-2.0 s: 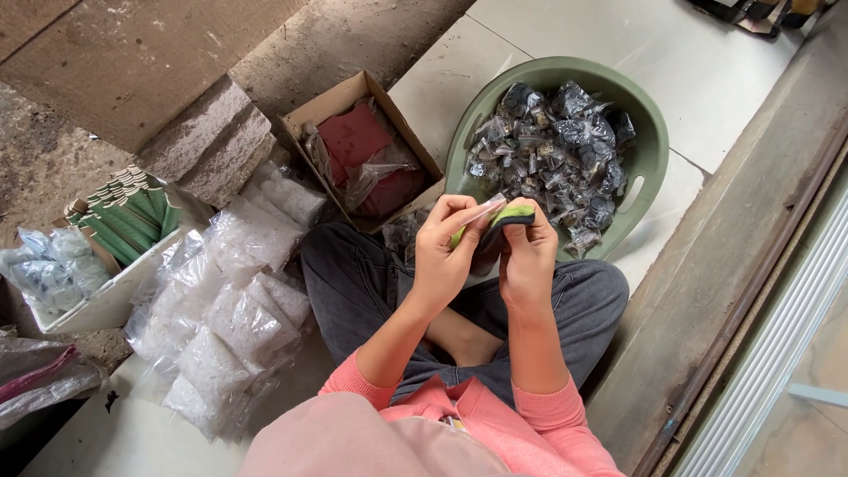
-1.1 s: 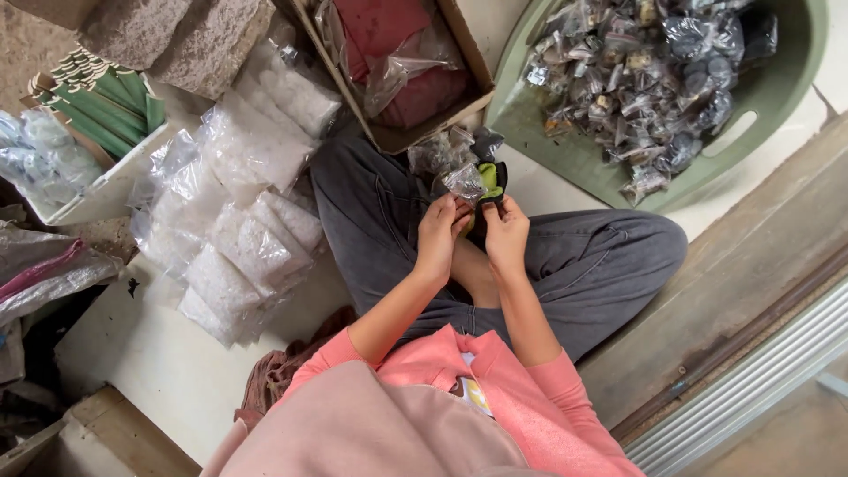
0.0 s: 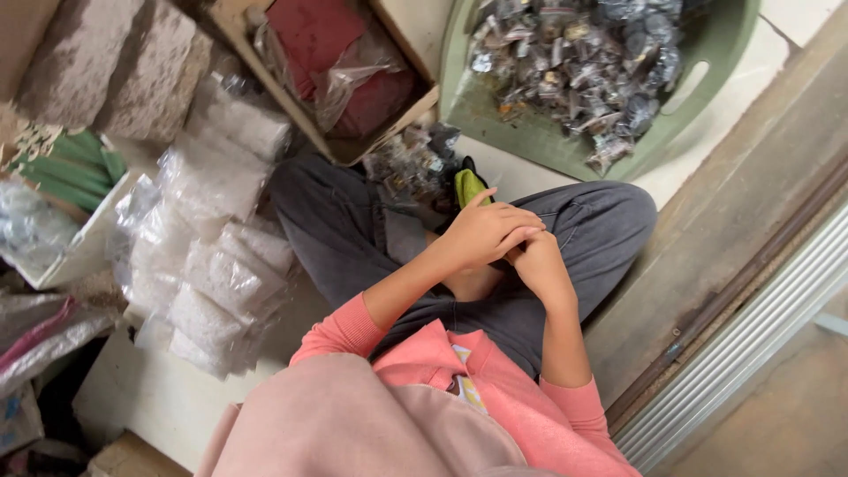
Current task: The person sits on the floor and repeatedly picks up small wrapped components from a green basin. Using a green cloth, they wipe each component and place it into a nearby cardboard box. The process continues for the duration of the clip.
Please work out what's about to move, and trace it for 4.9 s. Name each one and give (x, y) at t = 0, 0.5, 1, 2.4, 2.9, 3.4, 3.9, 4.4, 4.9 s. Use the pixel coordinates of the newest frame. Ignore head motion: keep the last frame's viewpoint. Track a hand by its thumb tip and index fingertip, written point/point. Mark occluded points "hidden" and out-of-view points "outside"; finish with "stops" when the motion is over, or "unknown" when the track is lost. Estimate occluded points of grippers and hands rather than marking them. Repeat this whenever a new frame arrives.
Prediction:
green cloth with black backing: (470, 188) (560, 211) (558, 199) (534, 214) (453, 299) (501, 239) (481, 210) (488, 198) (495, 203)
small component in clear zip bag: hidden (576, 133) (564, 120) (477, 273) (448, 281) (451, 327) (443, 257) (462, 260) (447, 234)
left hand: (532, 232)/(538, 226) (574, 141)/(573, 135) (546, 119)/(550, 117) (461, 250)/(463, 241) (439, 259)/(442, 262) (476, 293)/(478, 285) (452, 302)/(462, 178) (445, 261)/(507, 227) (424, 230)/(499, 170)
right hand: (502, 238)/(503, 245) (569, 228)/(571, 228) (593, 198)/(577, 189) (510, 222)/(553, 165) (503, 246)/(506, 250) (467, 199)/(467, 196) (487, 193)/(468, 216) (542, 169)/(504, 185) (501, 202)/(506, 191)

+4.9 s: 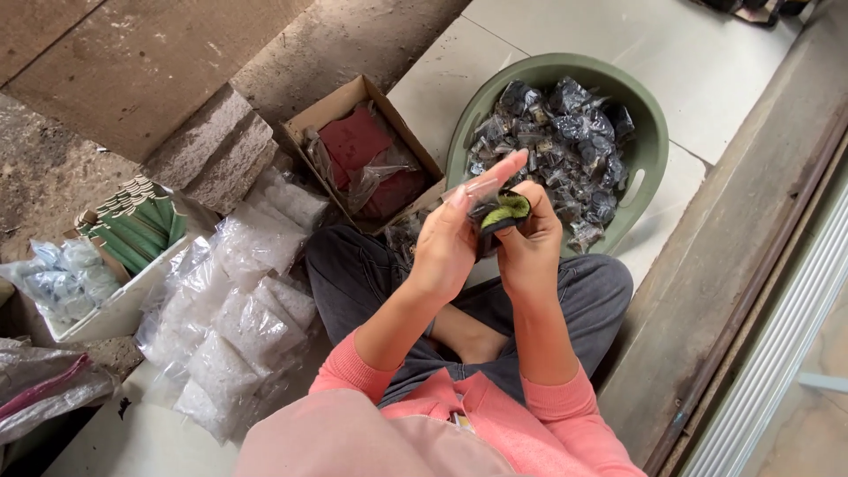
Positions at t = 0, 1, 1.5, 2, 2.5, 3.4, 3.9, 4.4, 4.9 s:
green cloth with black backing: (502, 216) (491, 216) (499, 214) (499, 217) (494, 219) (496, 223) (453, 276) (436, 269) (471, 272)
small component in clear zip bag: (477, 196) (481, 193) (473, 195) (479, 200) (475, 200) (473, 208) (424, 242) (397, 241) hidden
left hand: (464, 188)/(508, 155) (481, 197)/(473, 147) (476, 198)/(496, 189) (479, 207)/(496, 200) (479, 202)/(496, 196) (478, 214)/(485, 196) (420, 246)/(415, 244) (400, 262)/(377, 237) (469, 255)/(470, 249)
right hand: (507, 213)/(509, 209) (501, 197)/(498, 212) (501, 198)/(511, 209) (498, 203)/(509, 215) (487, 213)/(496, 215) (502, 213)/(493, 210) (459, 255)/(453, 232) (410, 251)/(403, 234) (481, 258)/(472, 264)

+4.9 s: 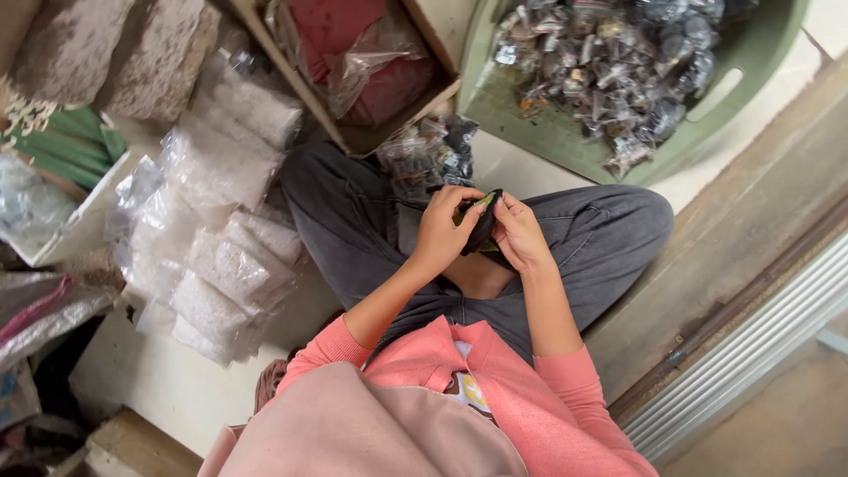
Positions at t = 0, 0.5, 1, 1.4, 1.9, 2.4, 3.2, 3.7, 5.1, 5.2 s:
green cloth with black backing: (482, 220) (543, 208) (558, 194) (585, 191) (535, 228) (514, 272) (561, 294) (502, 297) (544, 243) (535, 244)
small component in clear zip bag: hidden hidden (574, 23) (582, 50) (551, 218) (498, 266) (528, 310) (497, 320) (500, 353) (506, 362)
left hand: (482, 206)/(484, 196) (580, 99)/(581, 108) (589, 14)/(578, 15) (569, 43)/(551, 26) (530, 235)/(530, 215) (504, 282)/(463, 237) (513, 297)/(501, 276) (488, 311)/(461, 312) (509, 334)/(516, 330) (519, 340)/(525, 338)
right hand: (497, 198)/(484, 203) (599, 180)/(581, 187) (605, 164)/(585, 167) (600, 178)/(613, 146) (532, 224)/(558, 225) (516, 277)/(508, 262) (556, 274)/(564, 246) (517, 279)/(525, 275) (526, 247)/(534, 205) (525, 259)/(531, 191)

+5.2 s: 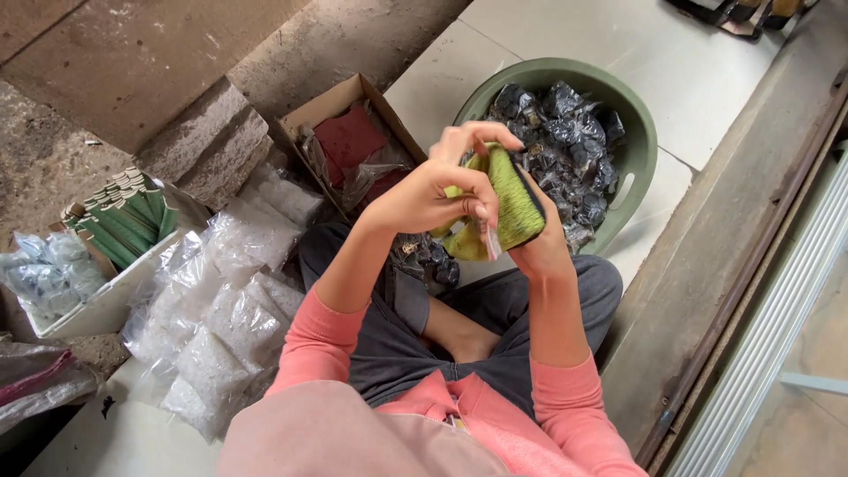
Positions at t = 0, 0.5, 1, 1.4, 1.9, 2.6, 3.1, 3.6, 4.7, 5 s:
green cloth with black backing: (504, 205) (445, 263) (475, 224) (489, 211) (476, 243) (483, 228) (490, 223) (512, 229) (501, 257) (466, 268)
small component in clear zip bag: (489, 238) (445, 237) (479, 197) (472, 198) (479, 197) (473, 192) (490, 201) (494, 208) (483, 232) (444, 240)
left hand: (495, 211)/(499, 222) (456, 216)/(450, 226) (446, 195)/(483, 175) (458, 189)/(481, 182) (467, 191)/(488, 188) (444, 183)/(458, 164) (488, 208)/(486, 196) (496, 209)/(491, 224) (495, 242)/(481, 216) (439, 240)/(437, 236)
right hand: (498, 211)/(497, 174) (459, 239)/(446, 221) (504, 192)/(494, 197) (503, 200)/(498, 182) (486, 208)/(474, 222) (483, 222)/(494, 204) (504, 204)/(497, 226) (540, 203)/(521, 228) (527, 214)/(504, 229) (485, 237)/(476, 223)

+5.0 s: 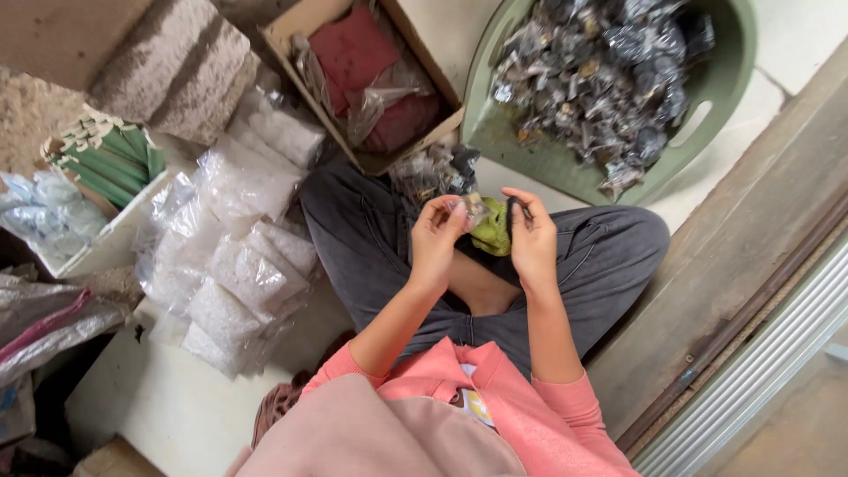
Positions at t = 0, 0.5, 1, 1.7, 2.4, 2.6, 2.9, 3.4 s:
green cloth with black backing: (492, 232) (471, 211) (463, 208) (471, 204) stops
small component in clear zip bag: (468, 209) (411, 176) (426, 162) hidden hidden hidden hidden hidden
small dark component in clear bag: hidden hidden hidden (595, 148) (572, 141) (520, 180) (469, 231) (462, 231)
left hand: (462, 206)/(459, 199) (414, 192)/(406, 168) (427, 189)/(408, 160) (593, 144)/(589, 139) (578, 147)/(573, 133) (525, 192)/(520, 169) (489, 245)/(475, 204) (451, 224)/(461, 220)
right hand: (518, 202)/(508, 185) (421, 197)/(415, 167) (449, 203)/(450, 187) (595, 156)/(603, 147) (584, 144)/(586, 142) (533, 184)/(529, 179) (484, 226)/(473, 217) (459, 237)/(460, 229)

